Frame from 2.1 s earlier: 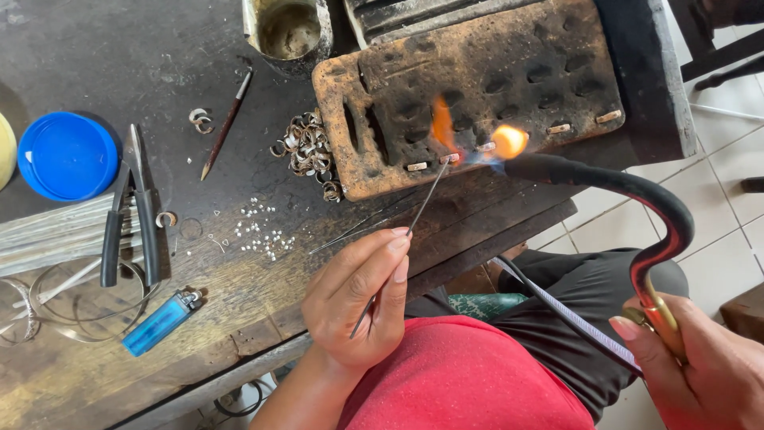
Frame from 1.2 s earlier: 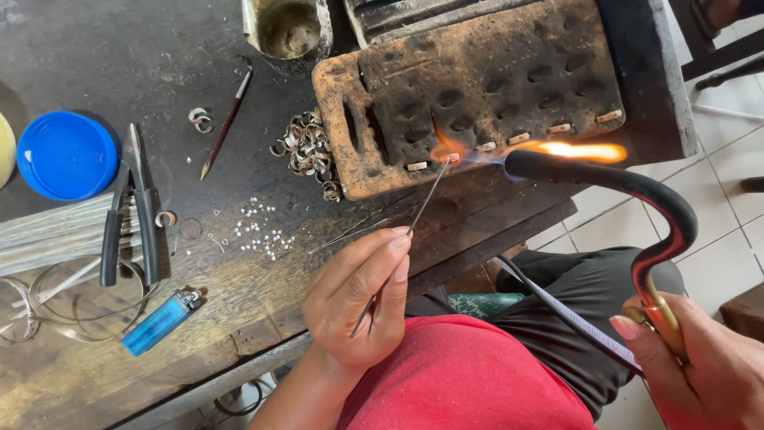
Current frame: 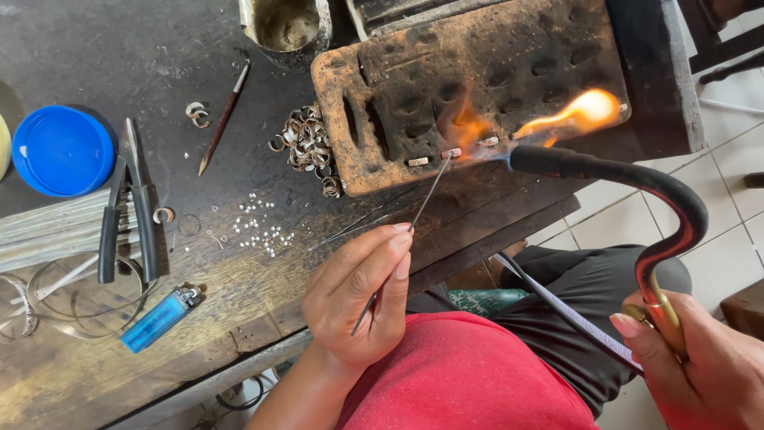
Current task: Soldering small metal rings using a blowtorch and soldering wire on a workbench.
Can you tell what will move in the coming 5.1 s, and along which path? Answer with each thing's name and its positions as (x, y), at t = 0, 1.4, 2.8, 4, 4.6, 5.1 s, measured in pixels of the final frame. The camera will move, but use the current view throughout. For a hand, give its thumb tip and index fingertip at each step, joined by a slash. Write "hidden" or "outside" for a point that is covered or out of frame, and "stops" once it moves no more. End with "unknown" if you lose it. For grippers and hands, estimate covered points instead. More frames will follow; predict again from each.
blowtorch with curved neck: (689, 205) (689, 204) (690, 208) (741, 252) (623, 197) (715, 176)
thin metal soldering rod: (417, 219) (414, 220) (415, 219) (405, 223) (370, 238) (392, 257)
left hand: (401, 258)/(407, 243) (399, 257)/(408, 241) (402, 256)/(409, 241) (390, 260)/(396, 245) (352, 275)/(358, 255) (383, 291)/(385, 274)
right hand: (630, 319)/(633, 309) (627, 318)/(633, 310) (627, 319)/(631, 313) (645, 308)/(641, 313) (597, 315)/(614, 311) (618, 315)/(627, 295)

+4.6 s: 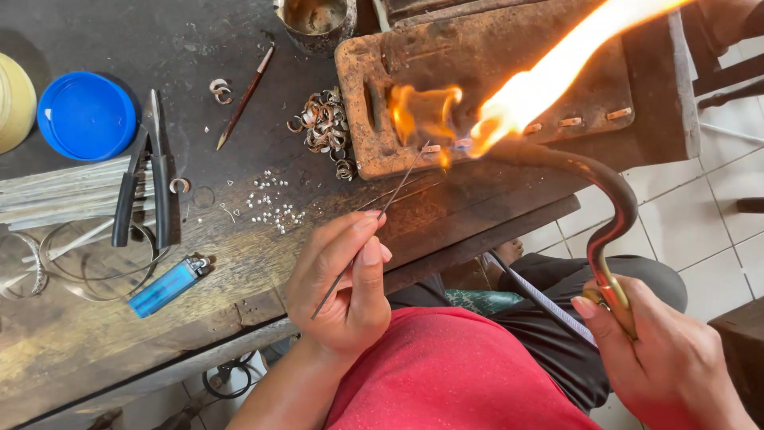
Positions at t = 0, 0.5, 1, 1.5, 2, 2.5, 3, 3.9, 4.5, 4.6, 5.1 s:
blowtorch with curved neck: (622, 197) (709, 179) (709, 182) (706, 183) (707, 181) (742, 218) (747, 216) outside (668, 193) (656, 198) (656, 200)
thin metal soldering rod: (384, 210) (403, 230) (437, 219) (439, 214) (437, 196) (427, 187) (418, 142) (441, 130) (384, 226) stops
small metal ring: (463, 143) (463, 143) (463, 143) (463, 143) (459, 128) (462, 111) (446, 84) (466, 68) (462, 74) stops
left hand: (365, 244)/(372, 226) (392, 263)/(395, 247) (432, 251)/(437, 234) (434, 244)/(439, 225) (432, 227)/(435, 208) (417, 215)/(425, 197) (412, 172)/(417, 149) (438, 163)/(443, 136) (375, 258)/(378, 239) stops
right hand: (591, 309)/(607, 307) (611, 308)/(620, 291) (610, 307)/(617, 301) (609, 307)/(615, 301) (610, 306)/(617, 301) (629, 288)/(626, 282) (625, 292)/(627, 287) (627, 291)/(631, 287) (624, 305)/(625, 295) (620, 308)/(624, 303) (613, 314)/(615, 306)

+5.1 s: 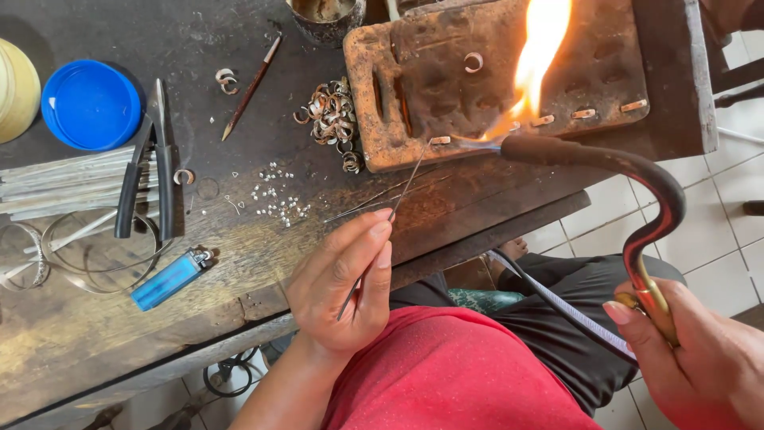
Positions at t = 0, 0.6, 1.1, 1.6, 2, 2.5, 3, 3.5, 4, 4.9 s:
blowtorch with curved neck: (668, 193) (670, 191) (682, 193) (696, 190) (655, 198) (658, 197) (675, 194) (666, 200) (662, 190) (669, 188)
left hand: (384, 247)/(387, 227) (385, 247)/(392, 230) (387, 248)/(394, 231) (388, 248)/(395, 231) (390, 246)/(397, 229) (395, 244)/(400, 232) stops
right hand: (623, 310)/(625, 302) (615, 307)/(617, 299) (617, 313)/(617, 302) (619, 307)/(618, 301) (603, 310)/(608, 293) (602, 309)/(606, 294) (610, 311)/(610, 301) (600, 321)/(618, 306) (605, 311)/(615, 314) (605, 310)/(612, 302)

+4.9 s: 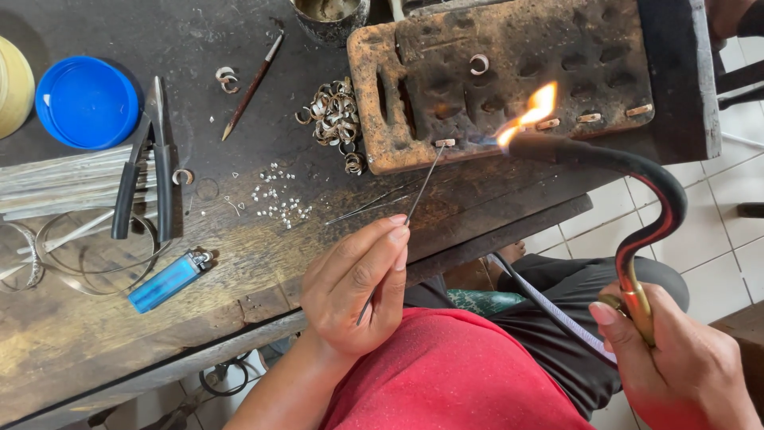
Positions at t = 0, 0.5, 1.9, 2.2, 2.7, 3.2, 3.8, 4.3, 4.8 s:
blowtorch with curved neck: (671, 193) (731, 194) (665, 202) (698, 198) (665, 202) (659, 202) (675, 203) (678, 205) (661, 203)
right hand: (606, 314)/(612, 306) (627, 310)/(624, 323) (605, 317)/(610, 306) (614, 314)/(616, 307) (603, 317)/(613, 306) (601, 318)/(611, 305) (608, 317)/(614, 309) (606, 316)/(611, 306) (602, 319)/(617, 321)

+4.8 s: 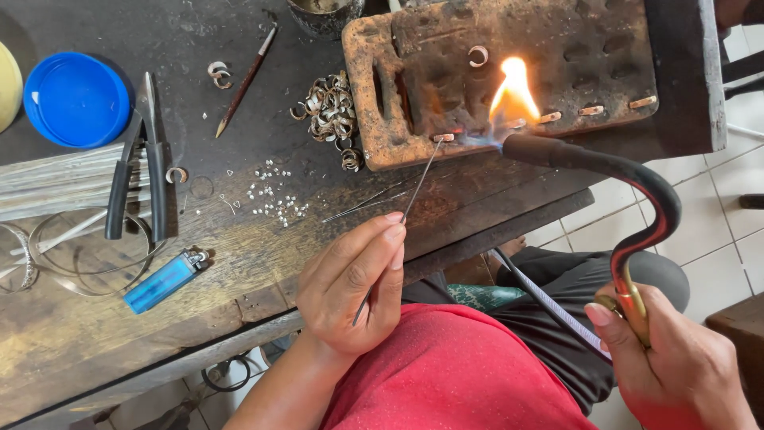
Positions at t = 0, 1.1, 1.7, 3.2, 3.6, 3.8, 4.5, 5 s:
right hand: (604, 315)/(619, 317) (598, 315)/(608, 308) (598, 314)/(614, 310) (598, 310)/(611, 300) (598, 311)/(611, 304) (598, 311)/(611, 303) (599, 309)/(609, 300) (599, 310)/(612, 309)

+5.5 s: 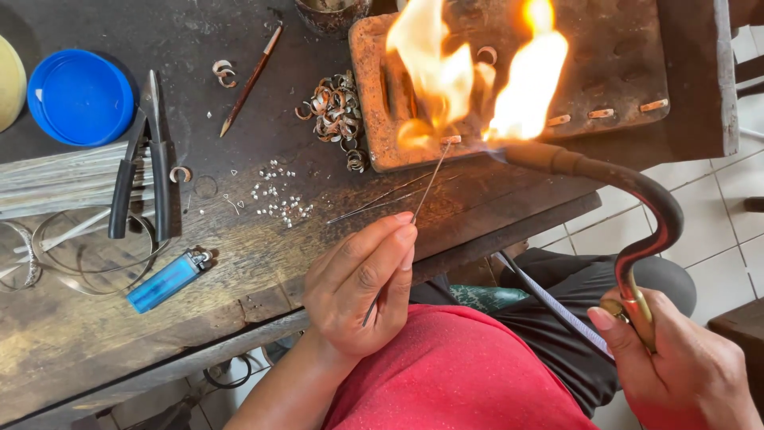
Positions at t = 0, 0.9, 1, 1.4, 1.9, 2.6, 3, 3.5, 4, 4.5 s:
blowtorch with curved neck: (667, 208) (679, 207) (678, 207) (676, 206) (675, 208) (675, 207) (676, 206) (676, 206) (679, 207) (683, 208)

